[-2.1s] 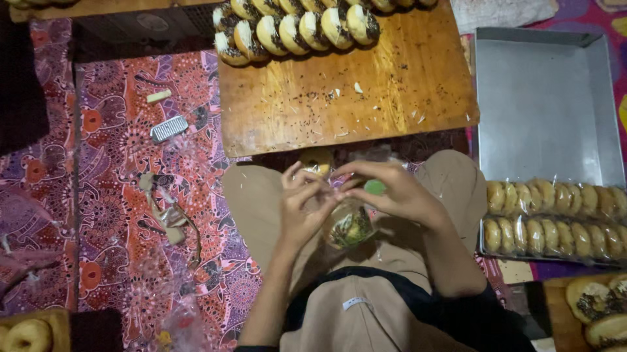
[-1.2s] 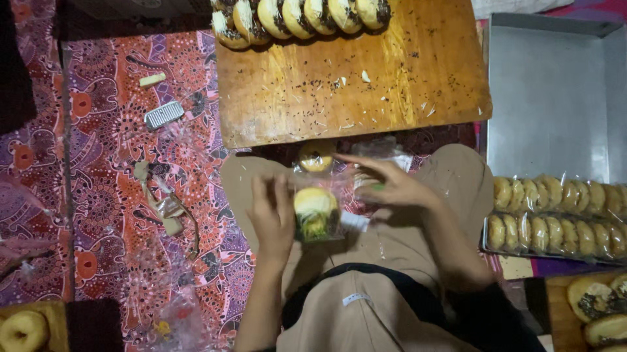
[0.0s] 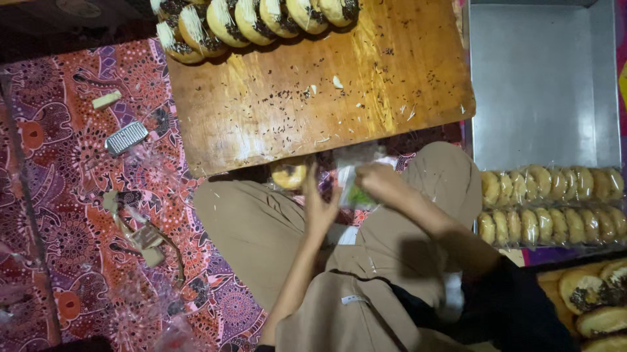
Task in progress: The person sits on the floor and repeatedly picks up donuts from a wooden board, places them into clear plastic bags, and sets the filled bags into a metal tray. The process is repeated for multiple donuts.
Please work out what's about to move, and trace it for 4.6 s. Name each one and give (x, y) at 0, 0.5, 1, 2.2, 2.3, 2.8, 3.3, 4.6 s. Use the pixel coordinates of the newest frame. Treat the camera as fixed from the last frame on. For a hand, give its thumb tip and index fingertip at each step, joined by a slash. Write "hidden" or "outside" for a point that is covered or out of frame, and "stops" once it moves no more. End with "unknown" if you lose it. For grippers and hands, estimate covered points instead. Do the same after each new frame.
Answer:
chocolate and cheese donut: (339, 9) (339, 9) outside (318, 188) (314, 189) (309, 195) (274, 185) (261, 305)
clear bag with green logo: (357, 186) (315, 164) (260, 176) (279, 170) (279, 175) (290, 197) (272, 196) (256, 319)
left hand: (336, 183)/(315, 164) (281, 163)/(277, 138) (225, 172)/(223, 170) (254, 177)/(269, 153) (263, 181)/(276, 155) (262, 196)/(266, 177) (263, 201)/(292, 159) (251, 325)/(236, 327)
right hand: (366, 185)/(367, 184) (310, 209)/(295, 157) (328, 10)/outside (317, 213)/(337, 175) (314, 215)/(334, 175) (320, 228)/(328, 182) (309, 229)/(301, 181) (350, 203)/(348, 187)

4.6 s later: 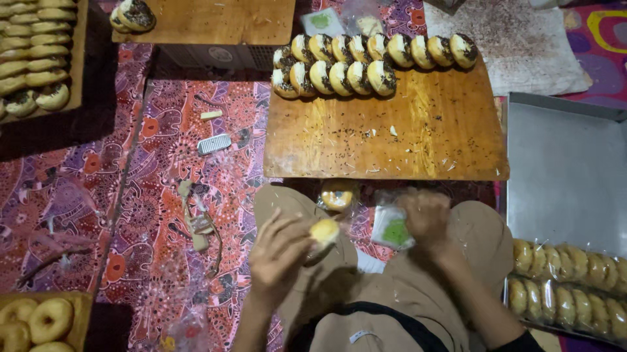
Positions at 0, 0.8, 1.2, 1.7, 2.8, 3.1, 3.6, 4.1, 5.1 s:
stack of wrapped donuts: hidden hidden hidden hidden (296, 259) (298, 265) (343, 249) (583, 207) (540, 225)
chocolate and cheese donut: (321, 236) (309, 230) (297, 197) (336, 183) hidden hidden hidden hidden hidden
clear bag with green logo: (319, 239) (310, 234) (297, 199) (336, 186) hidden hidden hidden hidden hidden
left hand: (313, 244)/(305, 237) (276, 196)/(277, 201) (277, 207)/(274, 210) (323, 189)/(310, 184) (317, 297)/(314, 254) (314, 312)/(315, 266) (355, 285)/(364, 252) (433, 224)/(420, 199) (338, 226)/(343, 221)
right hand: (394, 202)/(397, 186) (314, 193)/(317, 200) (318, 200)/(319, 207) (340, 186)/(354, 183) (315, 291)/(302, 223) (313, 292)/(292, 245) (356, 282)/(352, 243) (560, 203)/(602, 193) (569, 210)/(569, 203)

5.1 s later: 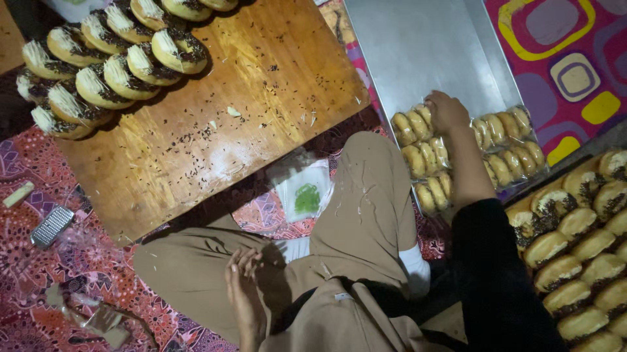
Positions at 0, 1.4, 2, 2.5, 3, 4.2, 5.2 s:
stack of wrapped donuts: (415, 124) (398, 124) stops
chocolate and cheese donut: (179, 51) (179, 51) (179, 51) (179, 51) (200, 51) (222, 232) (176, 225)
clear bag with green logo: hidden (300, 192) (285, 212) (207, 214) (182, 265) (176, 228) (168, 240)
left hand: (233, 266)/(240, 250) (249, 270)/(252, 263) (280, 209)/(268, 200) (179, 211)/(178, 194) (132, 276)/(144, 261) (145, 248)/(164, 209) (174, 249)/(182, 194)
right hand: (429, 101)/(427, 93) (305, 177)/(305, 176) (301, 219)/(295, 212) (233, 261)/(203, 234) (192, 76)/(205, 13) (228, 261)/(233, 217) (223, 243)/(213, 228)

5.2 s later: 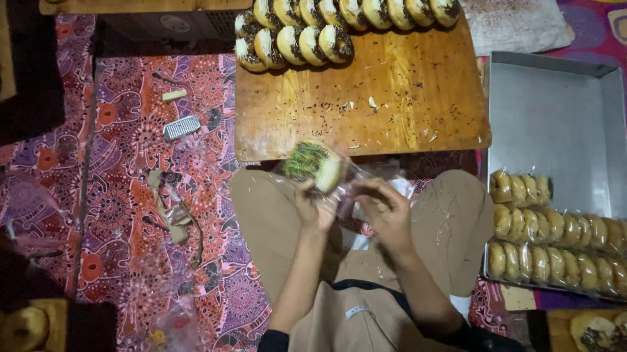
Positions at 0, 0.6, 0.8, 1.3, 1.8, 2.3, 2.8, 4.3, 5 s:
chocolate and cheese donut: (315, 166) (354, 209) (348, 210) (312, 226) (281, 220) (354, 191) (339, 183) stops
clear bag with green logo: (316, 171) (355, 214) (349, 214) (313, 224) (284, 221) (354, 192) (339, 185) stops
chocolate and cheese donut: (336, 44) (336, 44) (336, 44) (336, 44) (336, 44) (336, 44) (336, 44) (336, 44) (319, 190)
clear bag with green logo: hidden hidden hidden hidden hidden (389, 213) (379, 203) (278, 214) (282, 177)
left hand: (314, 180)/(330, 147) (344, 235)/(340, 230) (340, 235)/(337, 227) (282, 185)/(284, 188) (265, 231)/(263, 234) (344, 196)/(336, 182) (391, 199)/(388, 206) (240, 201)/(251, 197) (248, 183)/(273, 161)
right hand: (357, 194)/(356, 179) (374, 226)/(358, 224) (363, 242)/(351, 234) (338, 222)/(324, 192) (329, 218)/(338, 219) (396, 196)/(404, 192) (399, 216)/(390, 211) (376, 118)/(393, 83) (320, 213)/(337, 179)

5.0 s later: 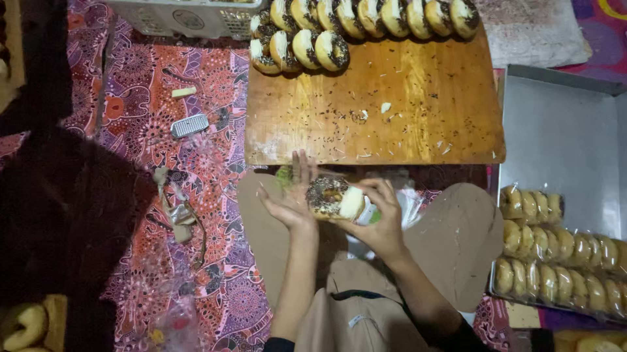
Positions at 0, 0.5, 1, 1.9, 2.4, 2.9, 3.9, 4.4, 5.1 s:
chocolate and cheese donut: (335, 198) (330, 211) (362, 246) (313, 205) (328, 191) (343, 191) stops
clear bag with green logo: (294, 182) (327, 211) (361, 249) (313, 210) (329, 193) (343, 190) stops
chocolate and cheese donut: (331, 51) (331, 51) (331, 51) (331, 51) (331, 51) (331, 51) (331, 51) (331, 51) (320, 185)
clear bag with green logo: hidden hidden hidden hidden (379, 209) (392, 201) (278, 189) (245, 202) (266, 179)
left hand: (259, 187)/(285, 165) (321, 213)/(323, 191) (348, 262)/(346, 255) (286, 195)/(286, 196) (309, 195)/(307, 200) (387, 207)/(382, 195) (242, 174)/(246, 165) (221, 196)/(229, 183) (243, 180)/(259, 159)
right hand: (334, 221)/(352, 188) (351, 217)/(354, 205) (369, 255)/(361, 242) (327, 195)/(333, 200) (385, 201)/(391, 199) (387, 221)/(385, 214) (333, 122)/(339, 101) (354, 105)/(359, 56) (325, 207)/(339, 162)

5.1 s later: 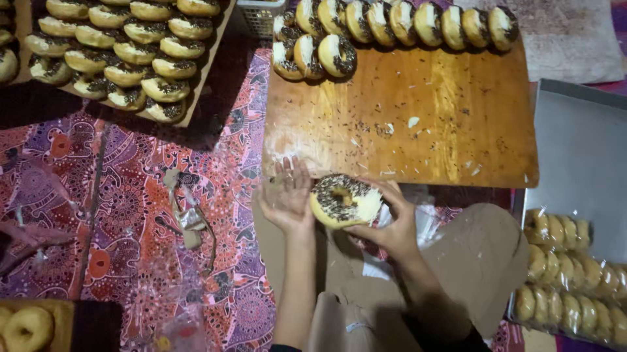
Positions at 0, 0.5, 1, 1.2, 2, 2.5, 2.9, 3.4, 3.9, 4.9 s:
chocolate and cheese donut: (345, 201) (321, 216) (335, 260) (352, 253) (381, 290) (353, 313) (335, 293) (292, 224) (360, 196) hidden
clear bag with green logo: (285, 189) (314, 212) (334, 255) (349, 251) (377, 291) (353, 308) (336, 289) (293, 227) (360, 199) hidden
clear bag with green logo: hidden hidden hidden hidden hidden hidden hidden (405, 225) (399, 224) (315, 178)
left hand: (260, 188)/(277, 166) (300, 213)/(312, 175) (321, 253)/(328, 229) (318, 255)/(319, 227) (361, 301)/(360, 295) (306, 250)/(312, 250) (293, 231)/(301, 235) (271, 235)/(267, 238) (344, 199)/(340, 201) (278, 174)/(282, 169)
right hand: (346, 223)/(363, 176) (337, 229)/(343, 192) (341, 247)/(361, 222) (353, 254)/(368, 235) (384, 276)/(384, 265) (379, 269)/(365, 243) (350, 232)/(362, 240) (313, 223)/(313, 226) (414, 210)/(417, 207) (331, 195)/(326, 171)

